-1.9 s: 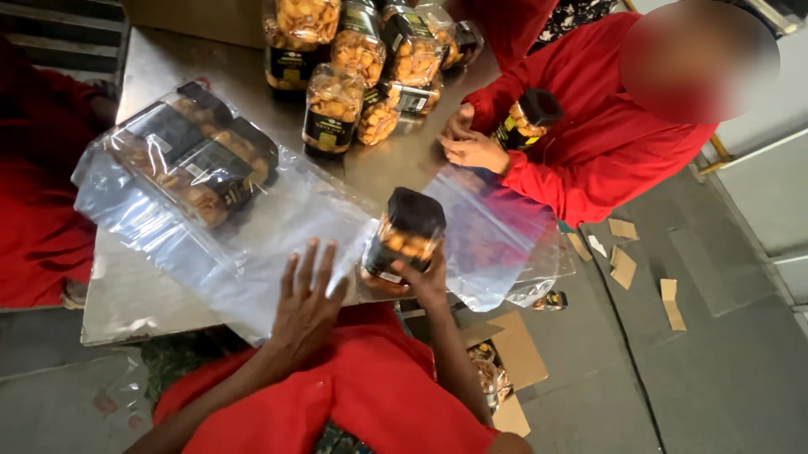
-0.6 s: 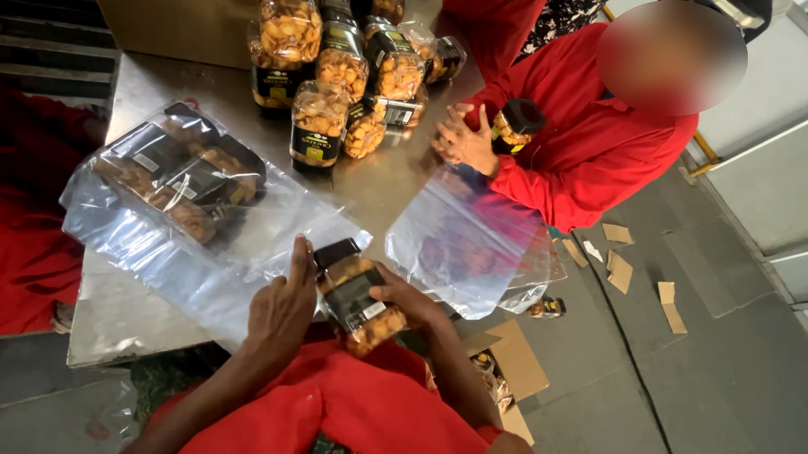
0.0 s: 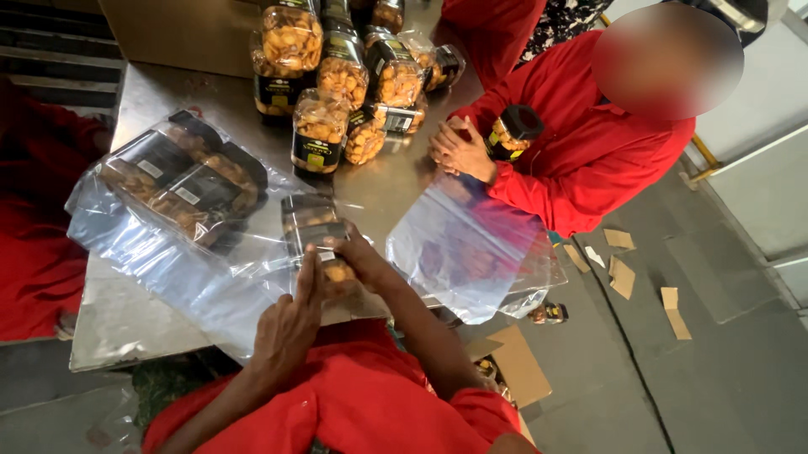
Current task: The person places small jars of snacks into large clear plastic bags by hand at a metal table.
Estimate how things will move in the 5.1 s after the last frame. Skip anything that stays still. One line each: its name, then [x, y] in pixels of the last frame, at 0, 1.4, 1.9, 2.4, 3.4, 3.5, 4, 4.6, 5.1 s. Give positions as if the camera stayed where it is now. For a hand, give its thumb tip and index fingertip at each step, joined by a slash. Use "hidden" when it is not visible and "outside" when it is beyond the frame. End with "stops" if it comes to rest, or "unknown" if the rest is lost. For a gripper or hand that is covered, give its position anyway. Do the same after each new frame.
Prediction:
snack jar with black lid: [317, 240] [252, 218] [239, 227] stops
left hand: [296, 312]/[310, 260] [271, 298]/[286, 261] [262, 285]/[280, 246] [256, 290]/[278, 252] [258, 297]/[278, 256] [257, 299]/[278, 258] [264, 293]/[276, 258] [257, 294]/[278, 258] [263, 289]/[276, 259]
right hand: [330, 243]/[324, 220] [295, 270]/[298, 245] [280, 297]/[274, 273] [282, 302]/[271, 285] [274, 311]/[269, 276] [275, 312]/[271, 274] [281, 313]/[273, 283] [276, 311]/[272, 278] [300, 288]/[288, 279]

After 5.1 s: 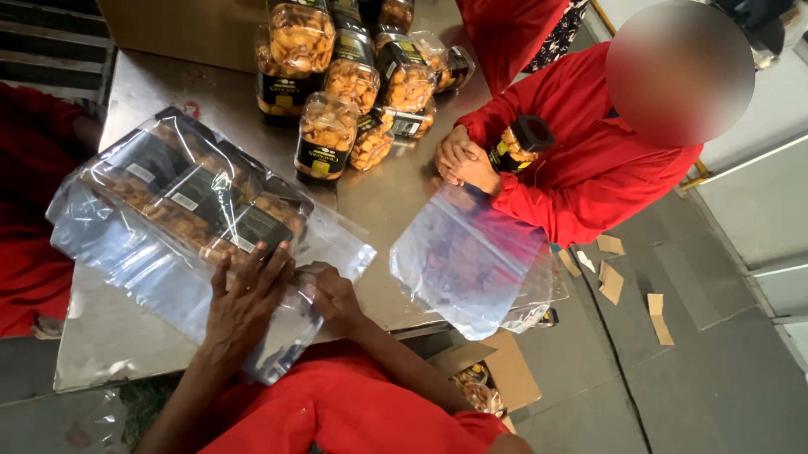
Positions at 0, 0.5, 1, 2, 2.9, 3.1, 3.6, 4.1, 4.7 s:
snack jar with black lid: [258, 231] [258, 231] [258, 231] [264, 218] [266, 196] [261, 199] [477, 183] [564, 76] [488, 65]
clear plastic bag of jars: [205, 202] [210, 193] [205, 191] [206, 196] [205, 175] [200, 175] [399, 144] [544, 50] [484, 43]
left hand: [273, 290]/[288, 260] [273, 289]/[291, 263] [279, 289]/[287, 262] [264, 276]/[278, 265] [244, 261]/[260, 250] [264, 263]/[264, 247] [281, 299]/[279, 283] [267, 305]/[264, 288] [249, 309]/[248, 303]
right hand: [311, 290]/[298, 280] [328, 272]/[313, 266] [321, 270]/[307, 265] [294, 291]/[312, 232] [243, 226]/[231, 196] [251, 227]/[254, 184] [478, 207]/[489, 180] [529, 85]/[594, 67] [487, 51]/[538, 46]

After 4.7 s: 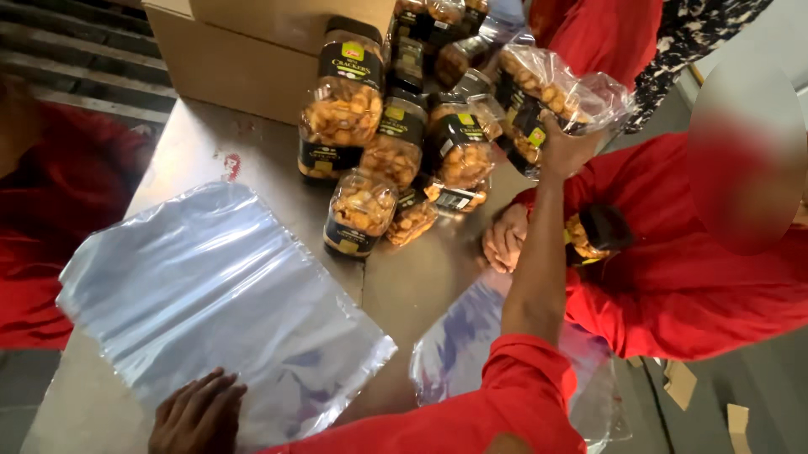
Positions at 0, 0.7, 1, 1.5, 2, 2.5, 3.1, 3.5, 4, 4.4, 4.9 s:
snack jar with black lid: [545, 132] [523, 137] [515, 179] stops
clear plastic bag of jars: [543, 107] [510, 121] [515, 154] stops
snack jar with black lid: [360, 214] [360, 214] [360, 214] [360, 214] [360, 214] [360, 214] [358, 224] [376, 240] [371, 362] [403, 367] [409, 373]
left hand: [237, 394]/[236, 388] [233, 389]/[235, 379] [233, 388]/[235, 378] [238, 397]/[233, 378] [221, 370]/[218, 351] [211, 373]/[207, 356] [213, 375]/[213, 360] [232, 372]/[228, 359] [386, 432]/[341, 326] [396, 427]/[387, 330] [407, 422]/[393, 322]
right hand: [546, 113]/[610, 111] [498, 149]/[529, 120] [484, 187]/[503, 158] [424, 357]/[433, 323] [381, 323]/[392, 285] [356, 228]/[367, 191] [346, 222]/[374, 168] [431, 248]/[409, 230] [407, 350]/[383, 346] [462, 361]/[443, 334] [394, 418]/[413, 347]

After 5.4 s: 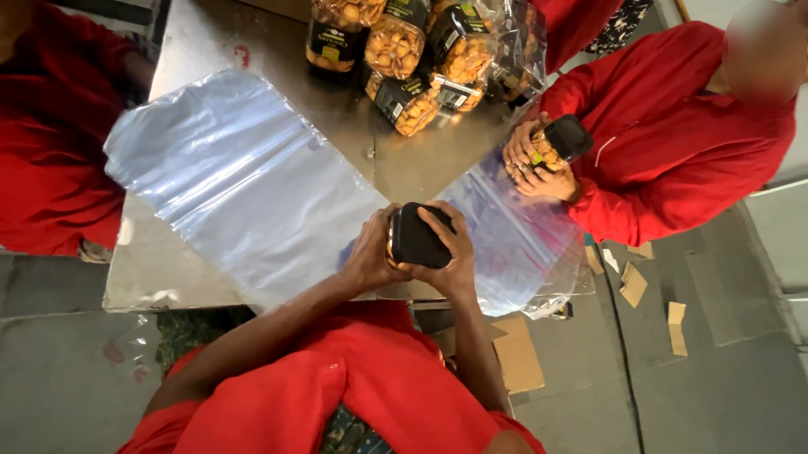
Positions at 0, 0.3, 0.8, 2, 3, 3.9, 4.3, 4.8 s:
snack jar with black lid: [418, 240] [419, 239] [416, 235] [404, 239] [413, 231] [418, 229] [425, 235] [354, 286]
left hand: [412, 270]/[396, 204] [421, 266]/[400, 205] [419, 272]/[402, 201] [321, 269]/[309, 268] [325, 264]/[323, 267] [299, 293]/[299, 284] [305, 266]/[297, 266] [298, 260]/[299, 252]
right hand: [399, 268]/[421, 213] [402, 265]/[422, 219] [440, 255]/[439, 211] [383, 273]/[406, 235] [384, 261]/[414, 229] [386, 258]/[416, 226] [400, 267]/[438, 219] [363, 326]/[349, 259]

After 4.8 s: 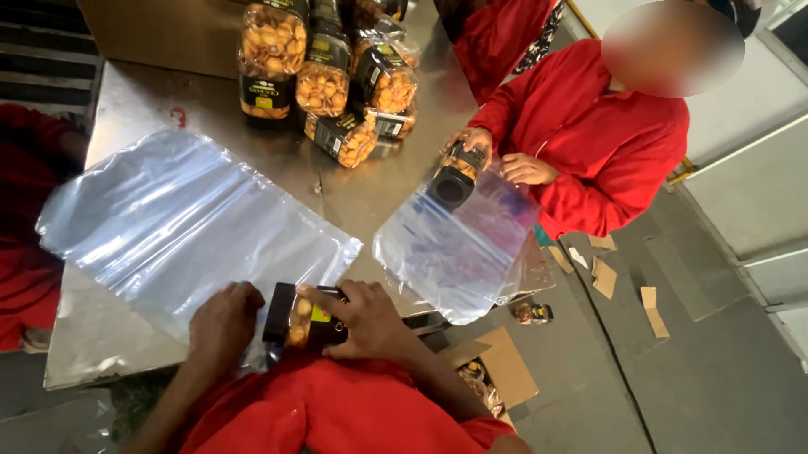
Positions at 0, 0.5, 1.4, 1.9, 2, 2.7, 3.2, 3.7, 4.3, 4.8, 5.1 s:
snack jar with black lid: [309, 317] [297, 309] [242, 241] [255, 225] [257, 214] [236, 195] [218, 192] [193, 170] [183, 161] [151, 161] [131, 167]
large clear plastic bag: [196, 240] [189, 233] [180, 239] [182, 234] [180, 221] [185, 226] [184, 227] [175, 228] [190, 226] [178, 235] [163, 238]
left hand: [256, 304]/[256, 295] [230, 344]/[231, 289] [257, 316]/[276, 273] [255, 308]/[271, 268] [271, 308]/[285, 274] [286, 312]/[305, 275] [296, 326]/[318, 279] [303, 314]/[323, 267] [319, 332]/[318, 265] [297, 337]/[316, 271] [289, 333]/[313, 275]
right hand: [327, 357]/[302, 292] [317, 347]/[305, 285] [275, 246]/[273, 224] [289, 221]/[266, 224] [288, 215]/[255, 227] [252, 208]/[270, 184] [223, 194]/[237, 165] [212, 203]/[220, 179] [251, 219]/[260, 193] [172, 181]/[196, 159] [155, 192]/[180, 165]

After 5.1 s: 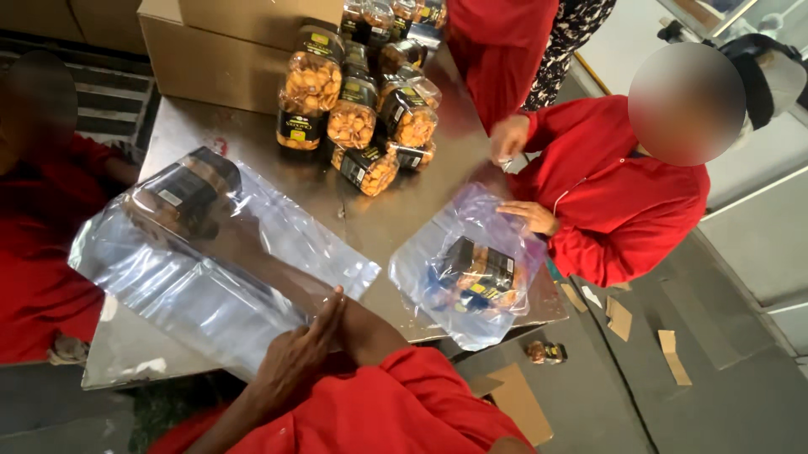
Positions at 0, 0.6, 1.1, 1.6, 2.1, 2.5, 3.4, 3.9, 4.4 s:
snack jar with black lid: [184, 194] [166, 195] stops
large clear plastic bag: [221, 252] [206, 255] [210, 276] [213, 262] stops
snack jar with black lid: [365, 168] [365, 168] [365, 168] [349, 181] [358, 237] [374, 263] [381, 278] [382, 269] [375, 288]
left hand: [311, 354]/[337, 297] [287, 343]/[307, 300] [291, 342]/[313, 300] [314, 373]/[333, 325] [345, 301]/[310, 255] [388, 295]/[354, 232] [391, 319]/[378, 255] [402, 308]/[373, 251] [384, 332]/[382, 259]
right hand: [193, 219]/[217, 195] [232, 283]/[235, 233] [378, 253]/[390, 220] [352, 193]/[384, 162] [396, 254]/[380, 234] [405, 277]/[404, 240] [397, 315]/[393, 250] [371, 291]/[397, 250] [387, 334]/[374, 273]

